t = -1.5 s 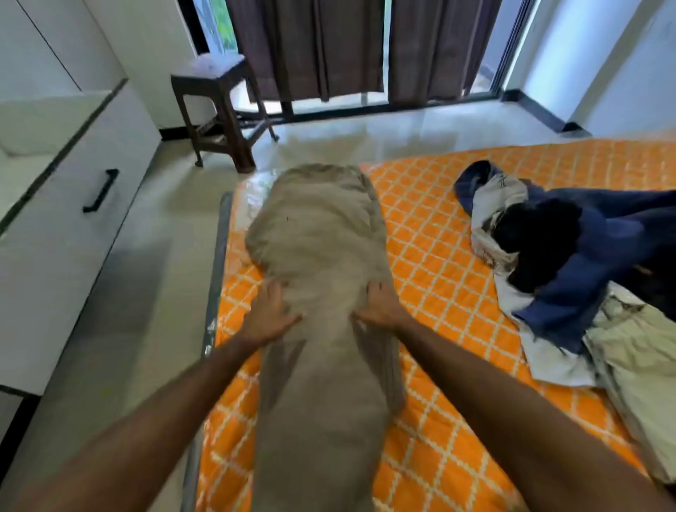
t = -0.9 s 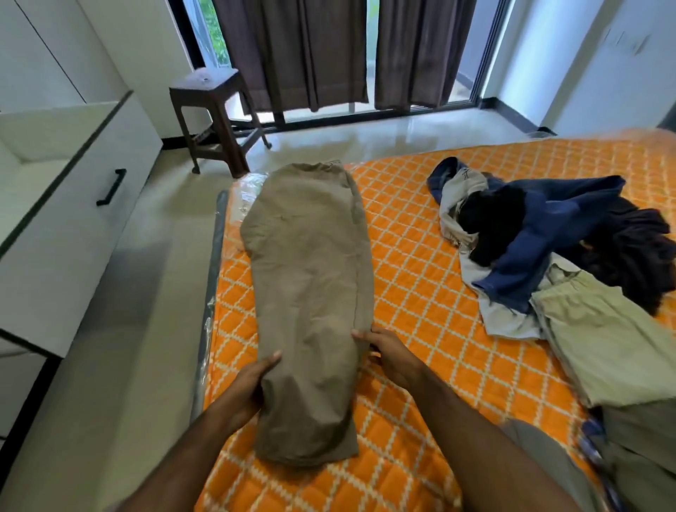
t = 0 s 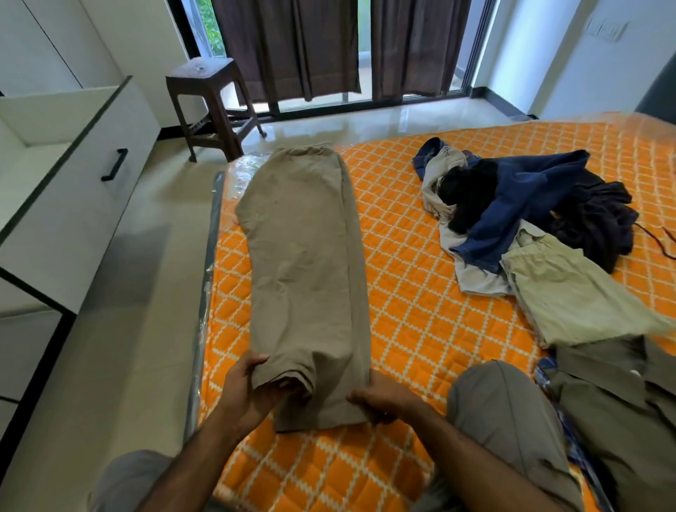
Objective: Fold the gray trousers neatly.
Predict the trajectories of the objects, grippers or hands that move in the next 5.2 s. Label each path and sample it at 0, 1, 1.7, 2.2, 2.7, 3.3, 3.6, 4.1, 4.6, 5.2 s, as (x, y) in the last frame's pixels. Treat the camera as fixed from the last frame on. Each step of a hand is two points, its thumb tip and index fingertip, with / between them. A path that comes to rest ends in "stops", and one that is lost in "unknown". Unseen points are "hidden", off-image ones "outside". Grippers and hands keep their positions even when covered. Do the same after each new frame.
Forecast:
gray-khaki trousers: (308, 280) (316, 284) (313, 284) (312, 278) (313, 302) (310, 295) (312, 295) (310, 299) (307, 331) (310, 298)
left hand: (276, 357)/(293, 361) (301, 399)/(304, 407) (284, 431)/(273, 410) (288, 414)/(286, 400) (291, 469)/(280, 470) (274, 332)/(271, 301) (305, 442)/(308, 405) (289, 421)/(314, 384) (257, 419)/(288, 413) (294, 417)/(295, 376)
right hand: (347, 395)/(356, 379) (382, 337)/(384, 332) (358, 421)/(368, 391) (357, 407)/(357, 392) (386, 448)/(373, 446) (361, 322)/(350, 293) (363, 449)/(359, 401) (361, 409)/(346, 381) (392, 395)/(370, 406) (357, 399)/(345, 359)

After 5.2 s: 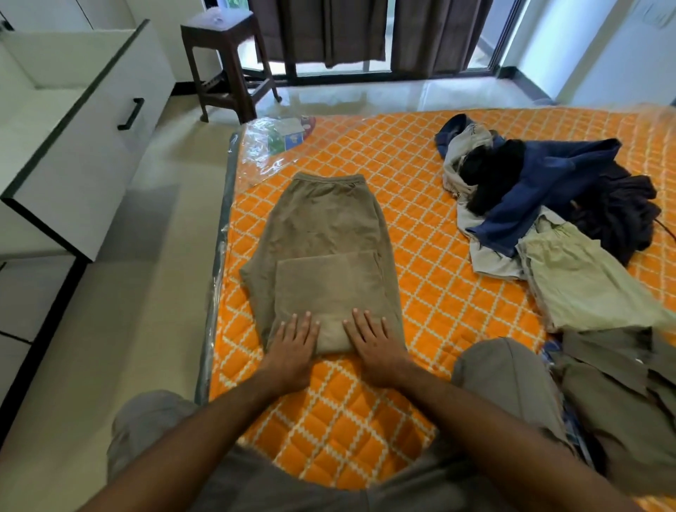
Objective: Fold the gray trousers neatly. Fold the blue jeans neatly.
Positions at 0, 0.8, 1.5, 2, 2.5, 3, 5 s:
gray-khaki trousers: (325, 264) (332, 307) (321, 285) (342, 283) (426, 233) (557, 204) (575, 273)
blue jeans: (541, 185) (541, 185) (541, 185) (541, 185) (541, 185) (541, 185) outside
left hand: (303, 375)/(305, 338) (276, 361)/(291, 364) (283, 275)/(264, 261) (319, 270)/(321, 261) (402, 225)/(389, 234) (556, 185)/(522, 160) outside
right hand: (365, 363)/(355, 325) (400, 353)/(383, 356) (334, 301)/(333, 278) (318, 254)/(322, 266) (465, 215)/(459, 212) (652, 192)/(637, 192) unknown

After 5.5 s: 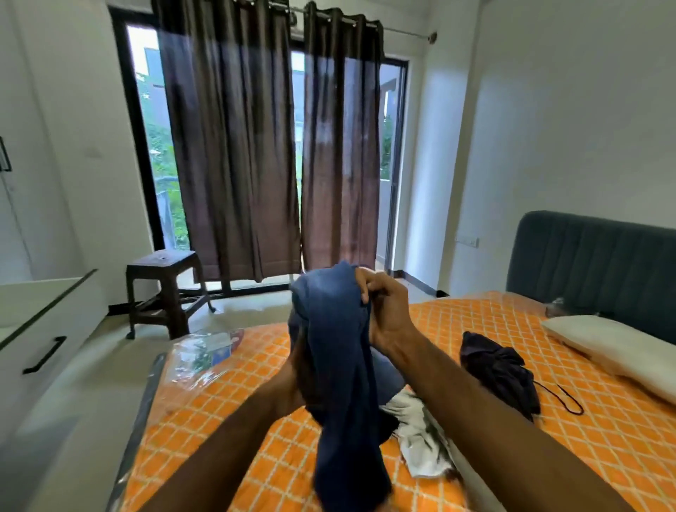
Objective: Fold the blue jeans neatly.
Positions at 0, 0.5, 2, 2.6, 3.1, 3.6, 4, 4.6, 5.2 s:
blue jeans: (340, 380) (276, 375) outside outside outside outside outside outside (245, 459)
left hand: (310, 338)/(332, 353) (260, 295)/(258, 295) outside outside outside outside outside outside (154, 420)/(141, 422)
right hand: (359, 294)/(363, 302) (314, 428)/(312, 430) outside outside outside outside outside (200, 511)/(195, 506) (254, 330)/(243, 328)

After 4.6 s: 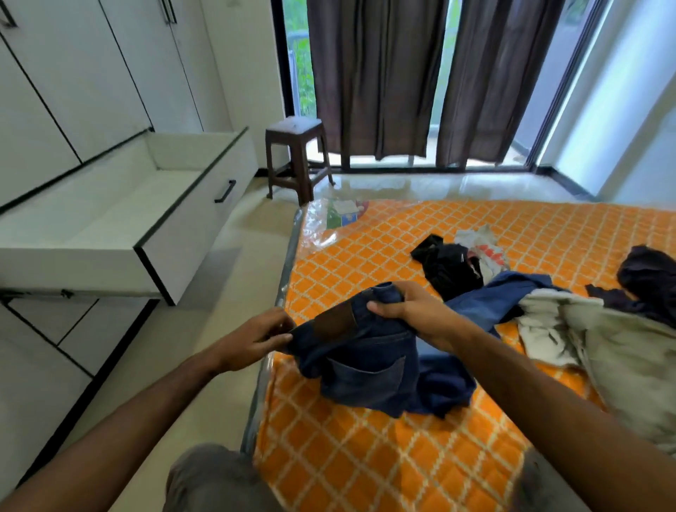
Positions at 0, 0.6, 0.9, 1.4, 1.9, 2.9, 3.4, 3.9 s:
blue jeans: (386, 354) (411, 279) (438, 193) (432, 106) (359, 14) (337, 102) (350, 122) (391, 152)
left hand: (294, 333)/(294, 333) (343, 229)/(328, 232) (371, 142)/(358, 159) outside outside outside outside (324, 79)/(325, 58)
right hand: (369, 308)/(364, 304) (440, 163)/(427, 160) outside outside outside outside outside (449, 9)/outside

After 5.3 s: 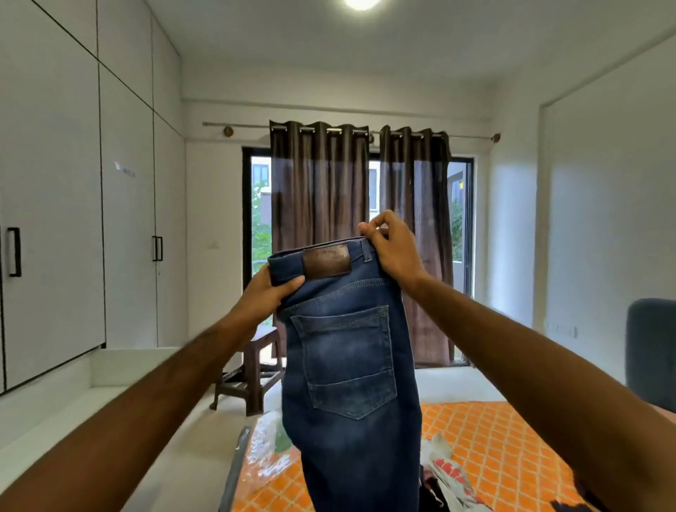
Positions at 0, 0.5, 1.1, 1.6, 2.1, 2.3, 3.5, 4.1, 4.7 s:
blue jeans: (351, 375) (348, 269) (354, 212) (346, 477) outside outside outside outside outside
left hand: (303, 279)/(295, 262) (319, 142)/(316, 138) (320, 41)/(336, 87) (315, 392)/(328, 395) outside (298, 431)/(287, 412) outside outside outside
right hand: (361, 225)/(368, 231) (398, 182)/(388, 151) (426, 59)/(415, 70) (383, 387)/(374, 392) outside (358, 427)/(357, 419) outside outside outside

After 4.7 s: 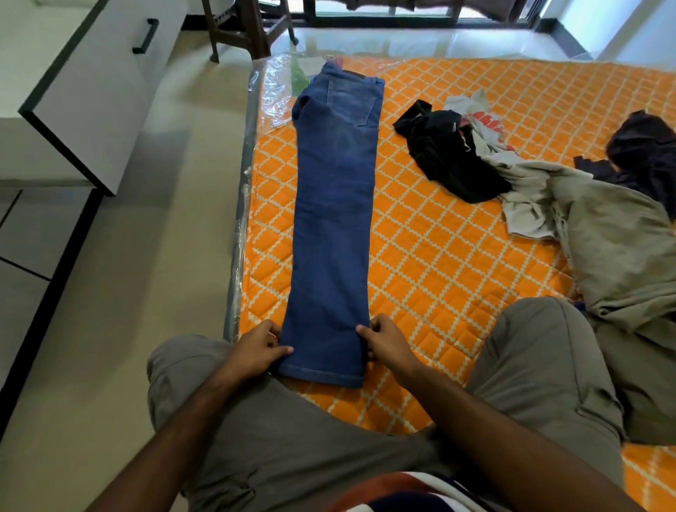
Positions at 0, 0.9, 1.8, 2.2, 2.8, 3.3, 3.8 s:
blue jeans: (333, 222) (336, 209) (347, 211) (345, 213) (357, 254) (357, 236) (352, 227)
left hand: (291, 349)/(281, 339) (296, 347)/(308, 326) (313, 239)/(309, 207) (336, 331)/(340, 288) (345, 377)/(363, 377) (327, 223)/(333, 193) (338, 300)/(346, 272)
right hand: (359, 325)/(367, 331) (341, 353)/(326, 323) (383, 237)/(381, 211) (353, 335)/(355, 292) (422, 368)/(417, 375) (397, 216)/(388, 192) (373, 303)/(363, 277)

